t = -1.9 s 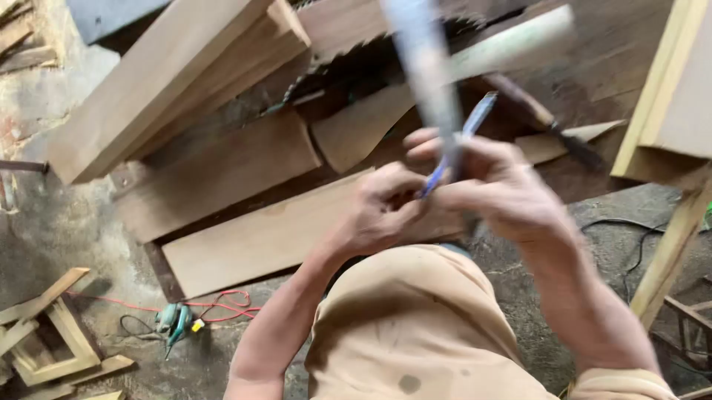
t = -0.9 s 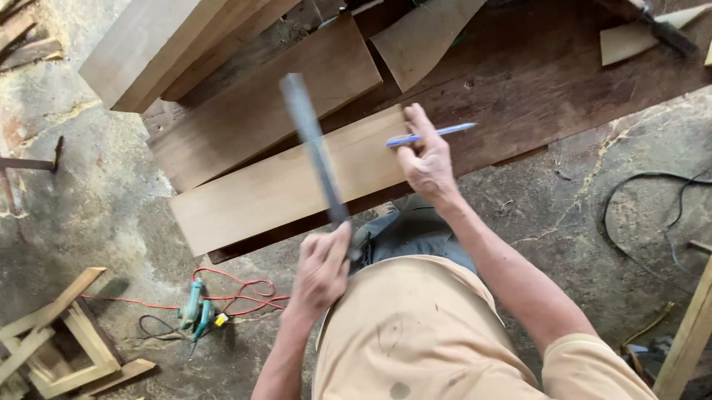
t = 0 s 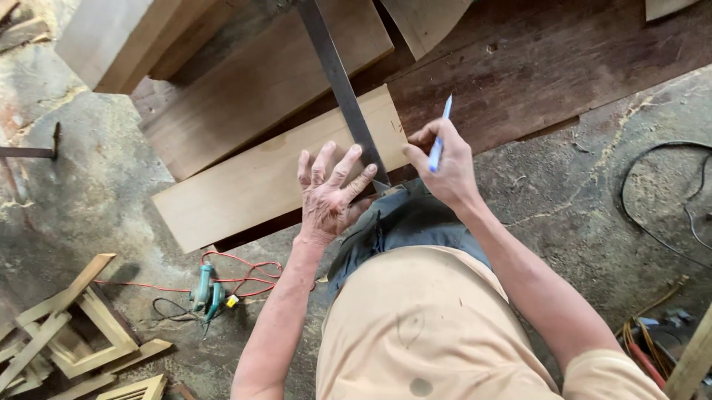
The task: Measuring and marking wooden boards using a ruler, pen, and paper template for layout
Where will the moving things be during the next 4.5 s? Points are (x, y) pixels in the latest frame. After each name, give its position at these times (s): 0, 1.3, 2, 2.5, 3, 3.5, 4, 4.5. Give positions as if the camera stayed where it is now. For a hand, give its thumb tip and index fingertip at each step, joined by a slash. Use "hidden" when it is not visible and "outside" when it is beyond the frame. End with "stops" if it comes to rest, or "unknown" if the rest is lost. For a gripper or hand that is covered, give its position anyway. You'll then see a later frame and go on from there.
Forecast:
metal try square: (344, 94) (358, 102) (357, 100) (358, 98) (356, 97) (355, 95) (352, 85) (353, 88)
blue ballpoint pen: (441, 133) (431, 122) (464, 134) (437, 142) (435, 141) (429, 139) (402, 122) (389, 121)
left hand: (378, 198)/(377, 166) (384, 193)/(388, 165) (377, 192)/(384, 165) (376, 193)/(386, 166) (379, 189)/(385, 164) (377, 195)/(378, 138) stops
right hand: (401, 148)/(420, 140) (390, 144)/(413, 135) (458, 120)/(447, 98) (421, 134)/(413, 113) (419, 133)/(411, 114) (411, 136)/(406, 114) (387, 118)/(384, 104) (376, 119)/(369, 108)

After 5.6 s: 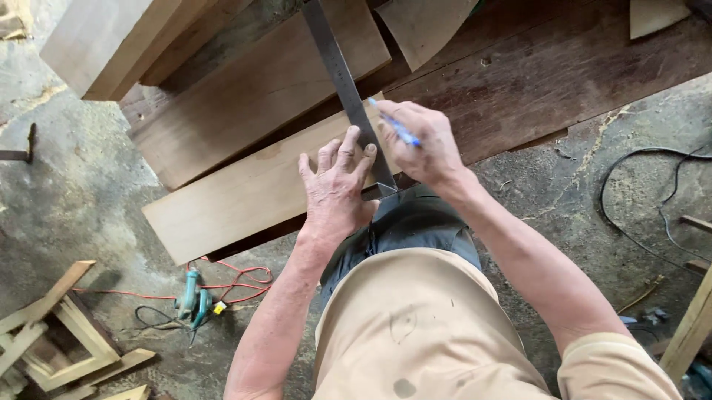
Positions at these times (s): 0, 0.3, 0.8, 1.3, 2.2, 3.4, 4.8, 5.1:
metal try square: (348, 94) (349, 100) (349, 99) (348, 101) (277, 212) (176, 183) (174, 195) (174, 195)
blue ballpoint pen: (394, 123) (395, 161) (409, 198) (401, 130) (513, 179) (209, 214) (201, 260) (201, 260)
left hand: (373, 206)/(372, 151) (371, 203)/(371, 154) (371, 203)/(369, 157) (369, 202)/(370, 155) (254, 297)/(254, 293) (236, 248)/(221, 236) (213, 258)/(216, 252) (213, 260)/(215, 254)
right hand: (382, 120)/(372, 106) (385, 160)/(372, 146) (401, 197)/(389, 183) (383, 129)/(375, 107) (493, 178)/(482, 174) (261, 247)/(192, 231) (230, 261)/(186, 244) (229, 261)/(185, 245)

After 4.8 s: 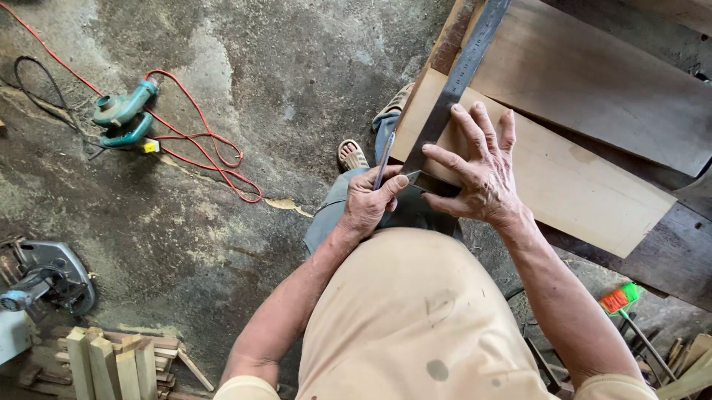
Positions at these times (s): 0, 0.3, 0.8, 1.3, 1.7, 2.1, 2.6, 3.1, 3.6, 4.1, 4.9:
metal try square: (454, 89) (455, 89) (452, 88) (455, 86) (455, 86) (456, 87) (455, 87) (455, 86) (460, 76) stops
blue ballpoint pen: (384, 162) (384, 162) (381, 160) (368, 161) (364, 206) (390, 180) (386, 180) (361, 176) (426, 117) (428, 130) (436, 107)
left hand: (408, 176)/(408, 169) (407, 177)/(407, 171) (400, 176)/(400, 171) (393, 205)/(386, 154) (383, 184)/(372, 193) (412, 178)/(411, 178) (414, 178)/(414, 169) (387, 168)/(384, 166) (436, 122)/(446, 105) (441, 129)/(444, 122) (453, 108)/(449, 103)

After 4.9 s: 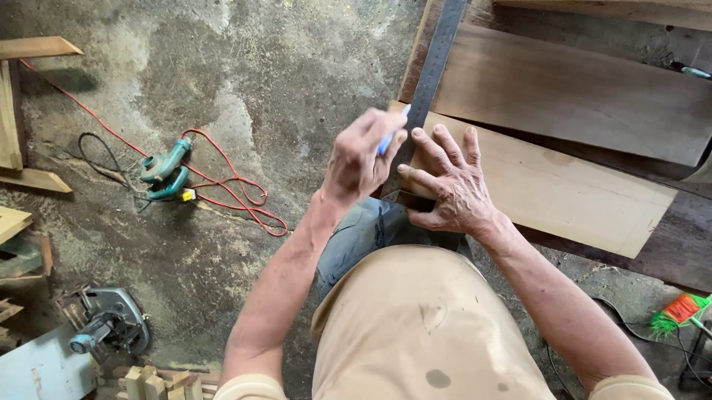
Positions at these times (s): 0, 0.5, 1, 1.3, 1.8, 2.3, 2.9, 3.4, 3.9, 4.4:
metal try square: (423, 100) (423, 101) (273, 134) (286, 134) (390, 108) (389, 160) (395, 152) (402, 142) stops
blue ballpoint pen: (392, 133) (378, 185) (266, 218) (281, 221) (348, 206) (324, 195) (350, 198) (366, 196) (364, 202) (363, 203)
light wooden board with ridged back: (525, 181) (525, 181) (519, 180) (548, 170) (523, 157) stops
left hand: (405, 133)/(404, 128) (402, 188)/(391, 205) (290, 208)/(298, 219) (300, 214)/(308, 219) (376, 210)/(375, 216) (348, 198)/(364, 189) (377, 194)/(376, 197) (386, 182)/(386, 198) (387, 188)/(384, 202) (386, 190)/(385, 204)
right hand: (414, 211)/(401, 171) (415, 209)/(402, 170) (491, 226)/(472, 155) (542, 182)/(522, 175) (453, 191)/(441, 136) (446, 89)/(410, 81) (438, 110)/(427, 92) (438, 99)/(436, 82) stops

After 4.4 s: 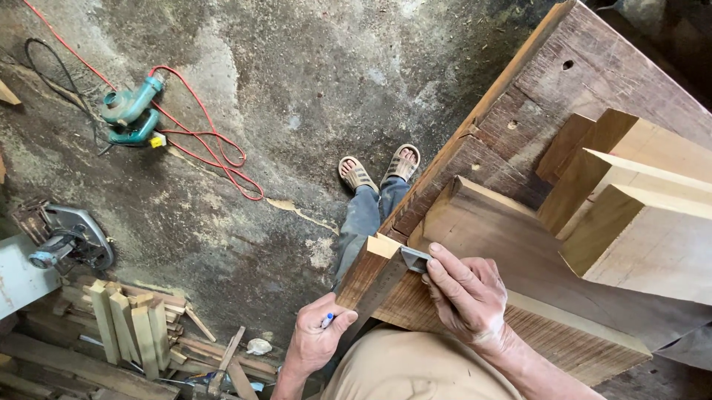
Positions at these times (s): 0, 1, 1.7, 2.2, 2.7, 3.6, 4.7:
metal try square: (384, 284) (382, 289) (398, 270) (378, 302) (382, 287) (443, 387) outside
blue ballpoint pen: (327, 321) (310, 364) (363, 328) (325, 382) (338, 352) outside outside
left hand: (353, 314)/(349, 324) (349, 354)/(340, 324) (377, 312)/(390, 306) (335, 364)/(346, 357) (351, 339)/(370, 330) outside (615, 386)/(651, 371)
right hand: (428, 273)/(431, 261) (407, 281)/(425, 270) (401, 290)/(417, 269) (401, 291)/(417, 271) (398, 291)/(415, 271) outside outside

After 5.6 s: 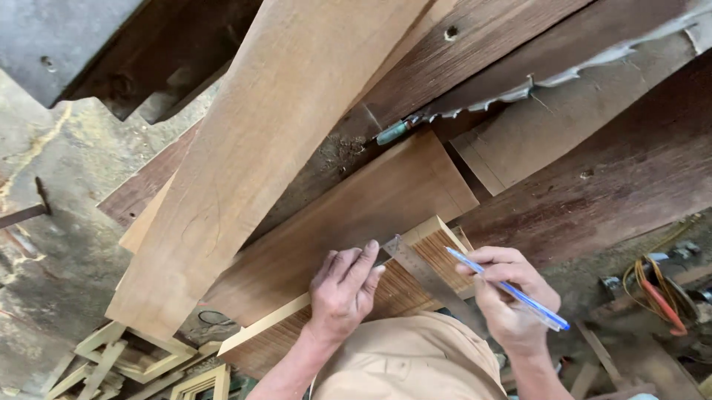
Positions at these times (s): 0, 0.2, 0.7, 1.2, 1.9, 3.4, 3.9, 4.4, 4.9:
metal try square: (428, 278) (425, 262) (420, 256) (419, 253) (438, 272) (268, 368) (333, 346) (338, 315) (325, 365)
blue ballpoint pen: (508, 289) (484, 288) (473, 295) (468, 293) (513, 337) (533, 379) (449, 321) (440, 325) (473, 391)
light wooden board with ridged back: (345, 300) (345, 300) (345, 300) (345, 300) (345, 300) (364, 387) (353, 366) (352, 350) (341, 392)
left hand: (383, 269)/(373, 244) (389, 262)/(382, 238) (393, 262)/(385, 237) (394, 262)/(387, 238) (395, 261)/(384, 239) outside (282, 376)/(271, 383) (292, 335)/(270, 342) (268, 399)/outside
right hand: (479, 270)/(483, 282) (451, 271)/(463, 268) (449, 274)/(446, 270) (446, 273)/(443, 269) (487, 312)/(487, 312) (505, 388)/(487, 363) (425, 323)/(431, 323) (415, 338)/(436, 325) outside/(461, 386)

